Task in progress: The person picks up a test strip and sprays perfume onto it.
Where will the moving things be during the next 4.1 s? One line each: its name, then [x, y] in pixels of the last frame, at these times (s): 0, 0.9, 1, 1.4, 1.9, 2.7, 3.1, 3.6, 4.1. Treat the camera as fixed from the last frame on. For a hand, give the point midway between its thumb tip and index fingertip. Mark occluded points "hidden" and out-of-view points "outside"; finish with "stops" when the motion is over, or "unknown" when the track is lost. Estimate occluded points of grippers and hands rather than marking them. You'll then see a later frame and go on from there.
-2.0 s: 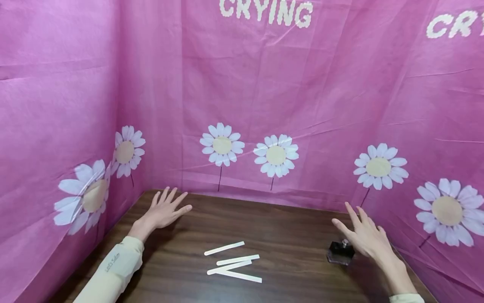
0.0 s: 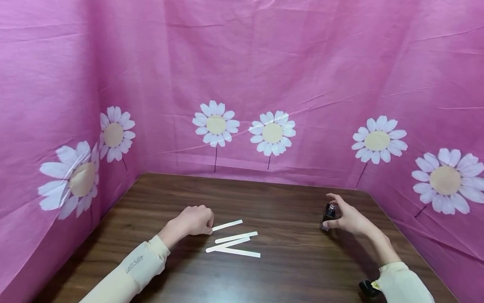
dark perfume bottle: [329, 215] [323, 201] [323, 199] [322, 194] [323, 191] [317, 186] [311, 187] [303, 190] [296, 195]
white paper test strip: [225, 226] [224, 225] [225, 225] [223, 223] [224, 203] [248, 188] [259, 185] [262, 189] [263, 198]
left hand: [213, 234] [212, 233] [212, 233] [212, 230] [220, 211] [243, 198] [255, 196] [258, 199] [260, 206]
right hand: [332, 211] [328, 200] [328, 198] [327, 192] [329, 188] [326, 181] [321, 178] [309, 181] [296, 191]

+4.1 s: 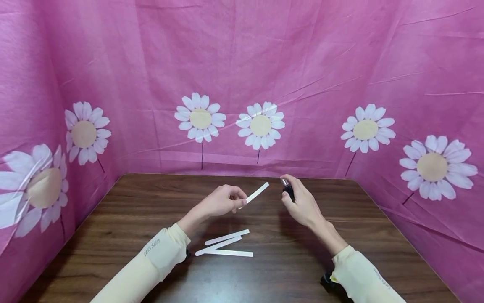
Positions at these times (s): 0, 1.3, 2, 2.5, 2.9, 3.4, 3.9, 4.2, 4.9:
right hand: [288, 186] [284, 193] [284, 195] [285, 193] [285, 193] [284, 196] [284, 196] [284, 197] [287, 194]

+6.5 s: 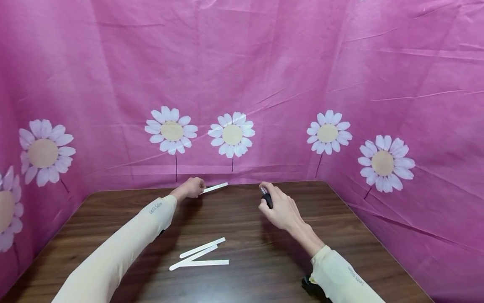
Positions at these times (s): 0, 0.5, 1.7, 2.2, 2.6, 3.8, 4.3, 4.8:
left hand: [206, 192] [204, 194] [207, 192] [218, 208] [215, 233] [203, 247] stops

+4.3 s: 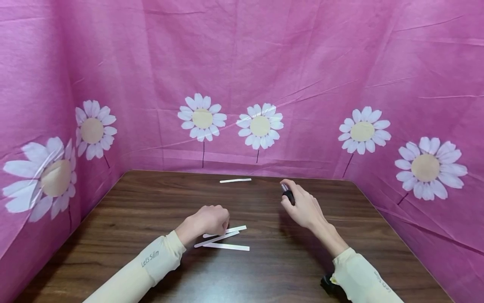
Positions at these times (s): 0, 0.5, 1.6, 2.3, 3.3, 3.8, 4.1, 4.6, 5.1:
dark perfume bottle: [288, 195] [288, 196] [287, 196] [287, 197] [284, 199] [280, 203] [276, 204] [270, 208] [272, 206]
white paper test strip: [226, 231] [226, 231] [226, 230] [231, 217] [239, 207] [241, 206] [243, 206] [242, 201] [246, 202]
left hand: [224, 233] [226, 234] [227, 233] [234, 220] [242, 211] [243, 209] [243, 209] [243, 205] [247, 209]
right hand: [288, 191] [288, 192] [286, 193] [286, 193] [283, 195] [279, 199] [274, 201] stops

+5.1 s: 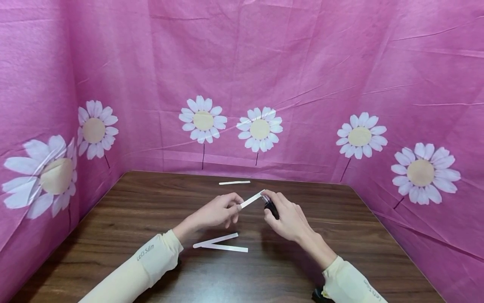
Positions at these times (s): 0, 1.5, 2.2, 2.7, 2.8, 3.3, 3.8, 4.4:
dark perfume bottle: [271, 207] [273, 206] [279, 203] [281, 201] [282, 201] stops
right hand: [270, 204] [274, 202] [280, 198] [283, 197] [284, 196] [285, 195] stops

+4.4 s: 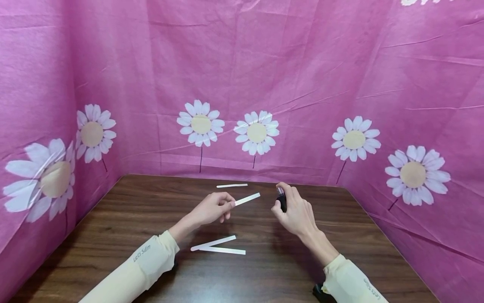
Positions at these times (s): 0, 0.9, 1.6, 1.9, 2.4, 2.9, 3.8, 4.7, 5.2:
dark perfume bottle: [282, 200] [286, 197] [289, 195] [291, 194] [292, 194] [292, 194] [290, 197] [287, 198] [285, 199]
white paper test strip: [241, 201] [240, 181] [235, 185] [233, 189] stops
left hand: [239, 207] [238, 186] [233, 187] [230, 192] [231, 193] [232, 189] [230, 199] [219, 246] [216, 246]
right hand: [283, 195] [287, 191] [291, 190] [292, 190] [293, 190] [293, 189] [290, 191] [288, 193] [287, 194]

